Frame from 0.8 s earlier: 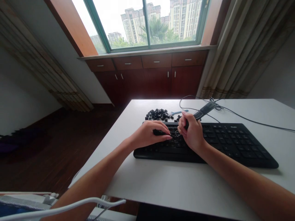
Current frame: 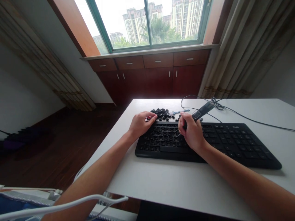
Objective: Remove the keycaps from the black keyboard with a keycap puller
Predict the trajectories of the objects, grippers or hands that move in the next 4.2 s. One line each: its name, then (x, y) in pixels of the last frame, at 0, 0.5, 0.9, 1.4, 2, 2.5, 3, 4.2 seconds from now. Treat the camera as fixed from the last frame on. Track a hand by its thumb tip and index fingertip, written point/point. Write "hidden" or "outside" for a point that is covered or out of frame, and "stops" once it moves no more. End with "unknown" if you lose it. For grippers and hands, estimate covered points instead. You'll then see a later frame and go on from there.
black keycap puller with wire loop: (195, 117) (207, 105) (227, 110) (212, 120) (218, 118) (216, 122) (217, 121) (217, 116)
left hand: (156, 116)/(157, 116) (163, 121)/(164, 119) (170, 127)/(172, 123) (173, 125)/(176, 122) (164, 123)/(164, 121) (165, 124)/(166, 121) (168, 128)/(169, 126) (166, 126)/(170, 122)
right hand: (181, 113)/(184, 126) (191, 102)/(191, 109) (207, 105)/(206, 113) (193, 117)/(195, 116) (198, 113)/(197, 116) (196, 120)/(194, 120) (196, 122)/(197, 124) (199, 116)/(198, 125)

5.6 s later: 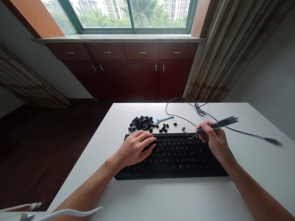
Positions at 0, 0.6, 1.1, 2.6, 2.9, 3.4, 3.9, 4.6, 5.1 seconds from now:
black keycap puller with wire loop: (213, 127) (202, 133) (198, 137) (185, 131) (181, 129) (171, 121) (173, 123) (170, 124) (167, 125)
right hand: (202, 123)/(198, 131) (191, 131)/(188, 138) (186, 137)/(185, 142) (175, 130)/(172, 136) (174, 126)/(171, 136) (159, 121)/(163, 130) (161, 119)/(166, 135) (160, 121)/(166, 135) (159, 125)/(164, 138)

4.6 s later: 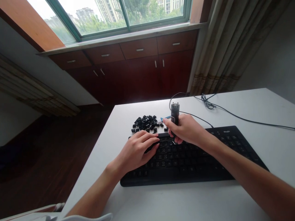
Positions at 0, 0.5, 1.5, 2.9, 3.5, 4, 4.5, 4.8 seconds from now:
black keycap puller with wire loop: (175, 122) (172, 124) (178, 124) (186, 127) (187, 128) (193, 125) (203, 119) (203, 119)
left hand: (156, 146)/(161, 141) (157, 146)/(161, 141) (169, 163)/(175, 156) (174, 148)/(180, 126) (173, 147)/(181, 125) (177, 153)/(177, 128) outside (194, 213)/(184, 211)
right hand: (163, 120)/(171, 134) (162, 125)/(170, 138) (164, 121)/(177, 135) (170, 126)/(179, 142) (172, 125)/(180, 141) (176, 123)/(184, 137) (187, 116)/(196, 130) (186, 116)/(195, 130)

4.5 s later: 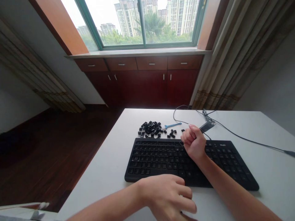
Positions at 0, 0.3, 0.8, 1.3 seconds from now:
left hand: outside (188, 211)/(180, 210) (185, 190)/(190, 186) (156, 134)/(158, 132)

